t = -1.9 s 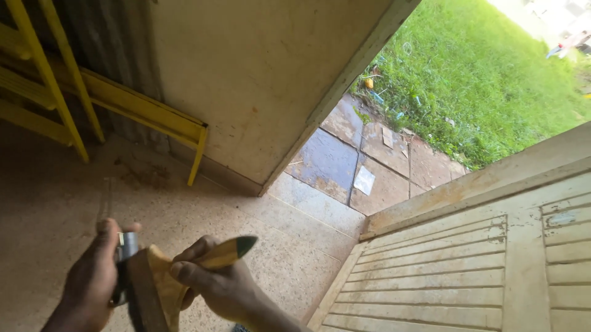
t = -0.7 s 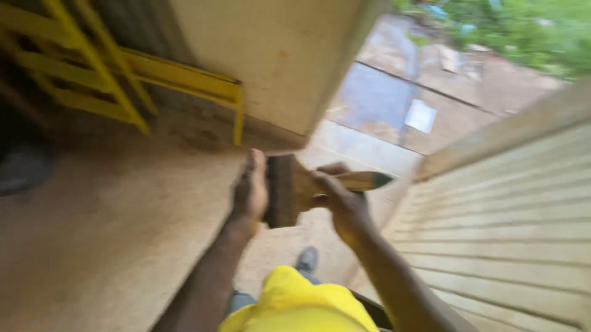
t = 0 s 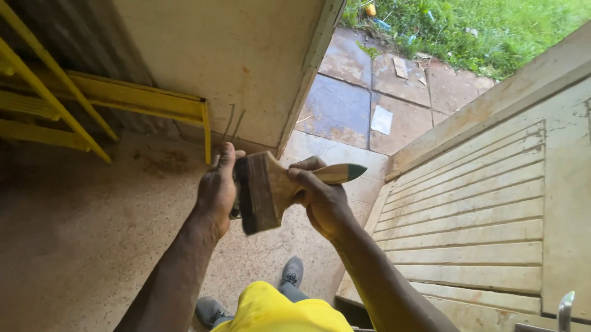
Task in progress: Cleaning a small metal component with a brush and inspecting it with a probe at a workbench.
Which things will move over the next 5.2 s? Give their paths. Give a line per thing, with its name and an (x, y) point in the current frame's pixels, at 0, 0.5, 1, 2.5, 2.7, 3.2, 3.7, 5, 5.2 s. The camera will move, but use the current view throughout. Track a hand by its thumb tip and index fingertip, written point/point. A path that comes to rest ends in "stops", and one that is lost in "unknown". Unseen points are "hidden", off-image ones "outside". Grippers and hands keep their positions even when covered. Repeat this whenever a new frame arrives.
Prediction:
wide wooden paintbrush with green tip: (284, 185) (284, 192) (267, 199) (231, 216) (221, 224) (260, 181) (336, 146) (294, 148) (291, 161)
small black and metal component with two wires: (236, 192) (232, 194) (221, 200) (187, 228) (175, 228) (220, 195) (287, 158) (249, 162) (240, 154)
left hand: (224, 143)/(248, 157) (216, 149)/(237, 160) (207, 157)/(228, 168) (165, 188)/(191, 193) (151, 188)/(179, 193) (189, 153)/(226, 162) (253, 114)/(298, 124) (213, 117)/(258, 127) (202, 113)/(246, 124)
right hand: (293, 175)/(297, 175) (291, 181)/(296, 182) (274, 188)/(278, 187) (237, 201)/(242, 200) (229, 203)/(234, 202) (257, 164)/(260, 165) (320, 127)/(328, 132) (291, 131)/(297, 134) (287, 143)/(293, 145)

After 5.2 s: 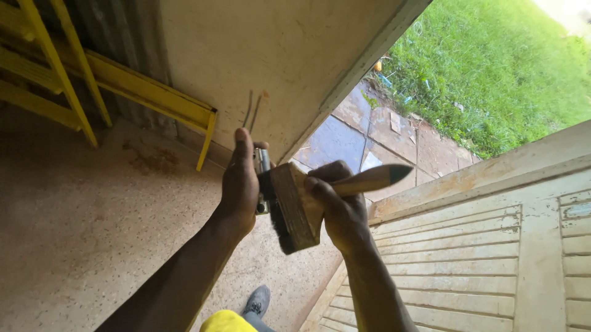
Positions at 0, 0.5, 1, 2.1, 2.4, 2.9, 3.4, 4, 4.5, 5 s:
wide wooden paintbrush with green tip: (312, 198) (307, 194) (304, 210) (290, 216) (263, 227) (134, 239) (63, 173) outside hidden hidden
small black and metal component with two wires: (261, 180) (258, 188) (254, 201) (240, 204) (220, 214) (89, 219) outside outside hidden outside
left hand: (238, 134)/(272, 152) (244, 139)/(265, 156) (259, 153)/(262, 172) (225, 154)/(240, 187) (214, 162)/(227, 194) (36, 171)/(87, 195) outside outside unknown
right hand: (312, 181)/(316, 184) (304, 181)/(307, 183) (298, 196)/(304, 200) (291, 206)/(296, 205) (277, 209)/(281, 205) (225, 230)/(230, 223) (141, 183)/(127, 166) outside outside outside

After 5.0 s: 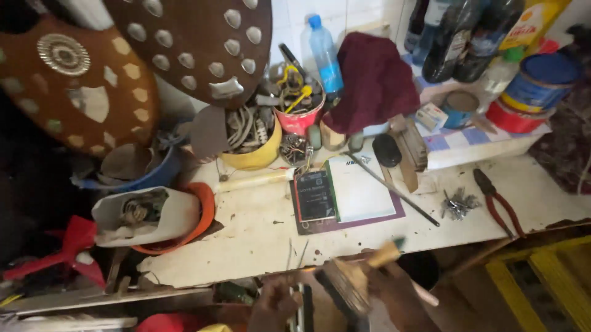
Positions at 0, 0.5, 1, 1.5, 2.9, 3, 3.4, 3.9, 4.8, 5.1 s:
wide wooden paintbrush with green tip: (356, 277) (308, 192) (293, 152) stops
small black and metal component with two wires: (299, 309) (302, 250) (313, 229) (322, 224) (334, 233) (335, 234) (337, 228) (339, 219) (341, 213) (344, 214)
left hand: (297, 296)/(290, 289) (297, 229)/(291, 231) (310, 210)/(312, 210) (316, 202)/(323, 199) (304, 182)/(317, 191) (304, 183)/(315, 190) (299, 183)/(310, 177) (322, 197)/(320, 201) (320, 195)/(328, 203) (321, 189)/(328, 204)
right hand: (364, 266)/(361, 261) (318, 208)/(319, 195) (313, 220)/(323, 208) (318, 227)/(329, 212) (332, 224)/(337, 212) (333, 225)/(339, 213) (331, 220)/(341, 209) (328, 224)/(349, 208) (323, 215)/(338, 216) (324, 219)/(345, 212)

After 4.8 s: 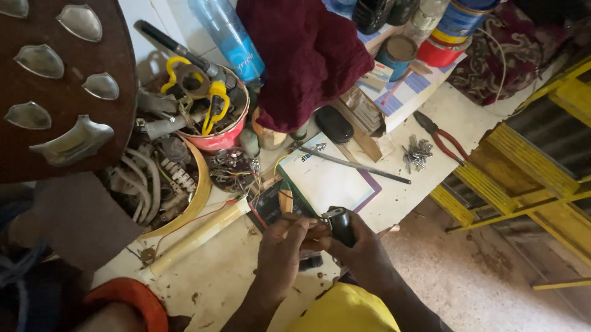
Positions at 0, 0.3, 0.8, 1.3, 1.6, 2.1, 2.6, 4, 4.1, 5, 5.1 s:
small black and metal component with two wires: (339, 229) (343, 229) (340, 234) (343, 233) (344, 233) (342, 237) (343, 249) (343, 242) (339, 243) (338, 254) (341, 256)
left hand: (306, 221)/(318, 224) (308, 216)/(320, 227) (316, 230)/(324, 241) (322, 232)/(329, 236) (324, 234)/(330, 235) (324, 242)/(326, 227) (322, 236)/(325, 232) (319, 237)/(315, 226) (318, 236)/(317, 230) (320, 229)/(323, 228) (318, 231)/(322, 235)
right hand: (321, 241)/(329, 228) (322, 244)/(334, 219) (319, 253)/(327, 230) (321, 248)/(331, 234) (321, 248)/(330, 236) (323, 250)/(329, 234) (346, 221)/(328, 236) (342, 220)/(330, 216) (342, 219)/(329, 226) (344, 216)/(322, 247) (342, 214)/(321, 248)

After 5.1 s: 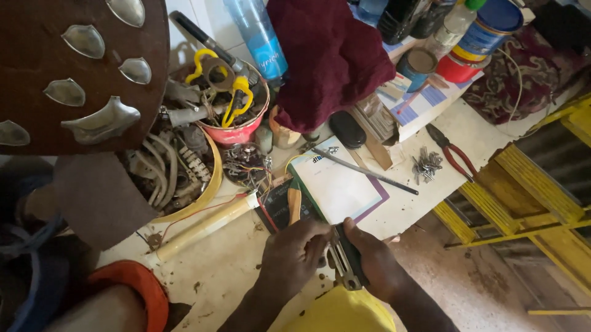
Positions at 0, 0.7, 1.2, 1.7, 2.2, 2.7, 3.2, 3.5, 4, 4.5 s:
small black and metal component with two wires: (345, 257) (345, 244) (340, 240) (348, 243) (343, 243) (349, 239) (379, 232) (360, 236) (353, 247) (343, 244)
left hand: (325, 231)/(329, 235) (311, 235)/(325, 235) (288, 213)/(299, 202) (326, 227)/(325, 221) (321, 240)/(326, 218) (313, 224)/(305, 226) (272, 208)/(283, 201) (299, 204)/(306, 191) (305, 207)/(309, 204) (313, 209)/(318, 190)
right hand: (348, 216)/(325, 249) (353, 211)/(333, 237) (352, 206)/(330, 225) (359, 207)/(339, 232) (352, 208)/(330, 232) (362, 203)/(341, 228) (392, 202)/(362, 213) (372, 204)/(344, 218) (360, 217)/(335, 233) (346, 213)/(320, 232)

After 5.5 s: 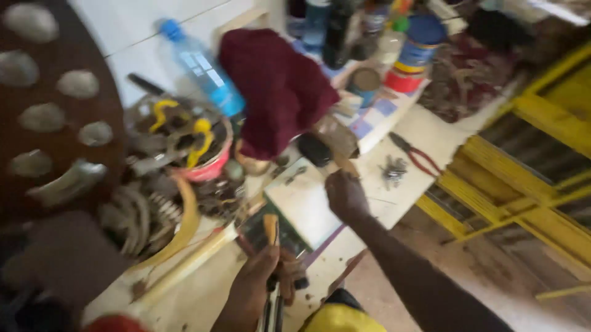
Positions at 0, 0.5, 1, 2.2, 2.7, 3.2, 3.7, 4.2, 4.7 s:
small black and metal component with two wires: (273, 309) (328, 293) hidden outside outside outside outside outside outside
thin hacksaw blade: (340, 180) (425, 278) outside outside outside outside outside outside outside
left hand: (272, 247)/(294, 262) (331, 265)/(342, 274) unknown
right hand: (330, 187)/(328, 186) (413, 271)/(411, 271) outside outside outside outside outside outside outside

